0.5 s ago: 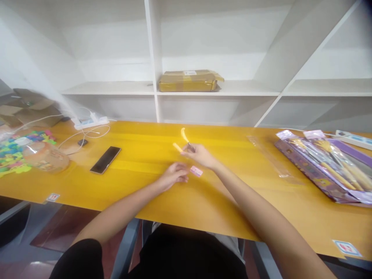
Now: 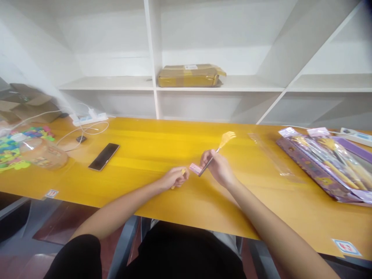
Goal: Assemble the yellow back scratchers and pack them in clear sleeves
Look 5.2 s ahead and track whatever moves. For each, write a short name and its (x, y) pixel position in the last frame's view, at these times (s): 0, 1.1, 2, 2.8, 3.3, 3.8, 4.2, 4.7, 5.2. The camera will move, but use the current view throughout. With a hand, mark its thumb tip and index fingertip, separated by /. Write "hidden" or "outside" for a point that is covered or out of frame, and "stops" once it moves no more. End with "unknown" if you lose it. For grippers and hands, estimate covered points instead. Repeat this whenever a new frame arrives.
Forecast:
yellow back scratcher claw with telescopic metal rod: (217, 150) (217, 157) (214, 156) (214, 158) (212, 158) (212, 159) (211, 160) (206, 163) (204, 168)
yellow back scratcher handle: (180, 176) (184, 171) (181, 169) (180, 167) (178, 167) (179, 170) (179, 171) (180, 171) (182, 175)
left hand: (185, 179)/(185, 178) (189, 171)/(193, 167) (185, 169)/(187, 167) (186, 169)/(186, 166) (183, 167)/(181, 166) (183, 170)/(181, 169) (183, 171)/(181, 170) (183, 172)/(181, 171) (186, 175)/(184, 174)
right hand: (211, 150)/(206, 161) (214, 153)/(209, 160) (235, 145)/(227, 151) (230, 147)/(234, 152) (227, 151)/(228, 149) (226, 152)/(228, 151) (225, 152)/(228, 151) (214, 157)/(217, 157) (206, 163)/(209, 164)

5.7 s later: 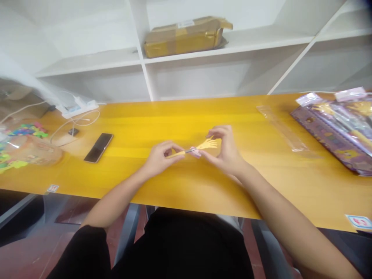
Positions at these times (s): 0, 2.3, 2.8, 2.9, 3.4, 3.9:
yellow back scratcher claw with telescopic metal rod: (203, 146) (243, 175) (247, 179) (244, 178) (202, 179) (195, 181)
yellow back scratcher handle: (176, 155) (140, 165) (142, 175) (141, 176) (183, 181) (182, 180)
left hand: (185, 156)/(182, 152) (146, 167)/(149, 161) (146, 178)/(148, 172) (145, 179)/(147, 174) (189, 184)/(187, 181) (185, 182)/(185, 178)

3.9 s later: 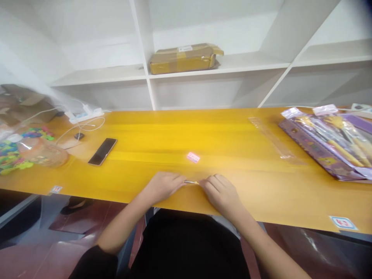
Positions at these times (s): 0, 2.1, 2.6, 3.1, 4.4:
yellow back scratcher claw with telescopic metal rod: (194, 183) (229, 184) (227, 182) (225, 171) (197, 174)
yellow back scratcher handle: (181, 182) (135, 175) (135, 171) (135, 165) hidden
left hand: (185, 184)/(184, 181) (136, 175)/(139, 172) (135, 172)/(137, 170) (134, 165)/(138, 163) (181, 176)/(189, 171)

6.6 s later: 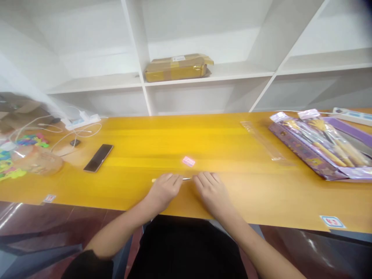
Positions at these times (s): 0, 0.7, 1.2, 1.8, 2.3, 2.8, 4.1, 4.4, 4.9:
yellow back scratcher claw with telescopic metal rod: (188, 179) (197, 172) (196, 167) (196, 164) (184, 152) (181, 136) (171, 158) stops
yellow back scratcher handle: (167, 180) (181, 177) (179, 176) (179, 176) (173, 169) (175, 153) hidden hidden hidden
clear plastic sleeve: (261, 140) (261, 140) (261, 140) (256, 136) (259, 123) (176, 141) (145, 136) (146, 135) (148, 130)
left hand: (175, 181)/(181, 177) (177, 181)/(181, 176) (175, 180)/(177, 180) (175, 180)/(179, 172) (174, 176)/(181, 178) (182, 158)/(182, 162) (159, 143)/(159, 148) (162, 146)/(162, 149) (165, 148)/(165, 150)
right hand: (204, 177)/(199, 181) (206, 171)/(202, 169) (232, 154)/(233, 148) (262, 146)/(264, 143) (261, 133)/(259, 135) (182, 147)/(183, 147) (183, 167)/(183, 173) (183, 166)/(183, 173) (183, 165)/(181, 171)

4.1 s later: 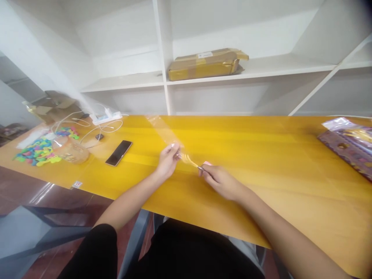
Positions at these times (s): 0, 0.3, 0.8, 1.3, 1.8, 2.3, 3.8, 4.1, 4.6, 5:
yellow back scratcher claw with telescopic metal rod: (191, 161) (193, 162) (193, 160) (194, 158) (176, 143) (170, 145) (164, 144) (168, 142) (173, 137) (185, 137)
yellow back scratcher handle: hidden hidden hidden hidden (198, 157) (196, 159) (189, 156) (182, 152) (184, 152) (194, 159)
clear plastic sleeve: (166, 136) (168, 135) (170, 130) (170, 132) (158, 129) (166, 141) (175, 149) (179, 149) (182, 147) (189, 146)
left hand: (179, 144)/(178, 149) (182, 147)/(181, 151) (186, 150)/(185, 152) (197, 160)/(196, 158) (178, 142)/(177, 145) (187, 151)/(188, 152) (196, 160)/(195, 160) (188, 152)/(189, 155) (190, 153)/(188, 153) (196, 159)/(197, 160)
right hand: (203, 173)/(203, 179) (204, 172)/(202, 179) (204, 170)/(200, 176) (205, 169)/(198, 157) (205, 162)/(205, 169) (202, 165)/(201, 168) (204, 169)/(201, 170) (201, 170)/(206, 175) (202, 172)/(197, 170) (202, 168)/(201, 169)

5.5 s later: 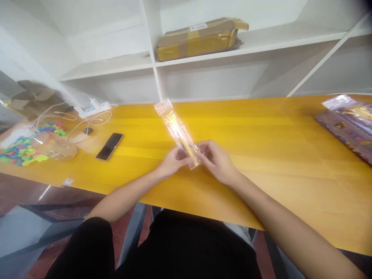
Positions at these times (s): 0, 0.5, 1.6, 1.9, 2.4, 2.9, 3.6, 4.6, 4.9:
yellow back scratcher claw with telescopic metal rod: (174, 125) (178, 123) (185, 162) (197, 191) (194, 191) stops
yellow back scratcher handle: (189, 151) (191, 155) (190, 196) (192, 232) stops
clear plastic sleeve: (178, 134) (181, 133) (188, 178) (195, 215) (194, 214) (194, 211) stops
small pink label card: hidden hidden (204, 157) (208, 149) (204, 157) (202, 166) (200, 150) (194, 156) (194, 157)
left hand: (194, 159)/(194, 149) (193, 162)/(195, 150) (186, 146)/(181, 142) (201, 174)/(199, 166) (199, 164)/(193, 166) (195, 159)/(190, 172) (192, 154)/(196, 162) (192, 154)/(193, 153) (192, 155)/(191, 153)
right hand: (197, 153)/(197, 149) (195, 155)/(199, 165) (202, 158)/(206, 156) (205, 148)/(211, 148) (203, 159)/(206, 157) (202, 168)/(208, 167) (201, 151)/(201, 155) (198, 153)/(203, 155) (199, 153)/(201, 155)

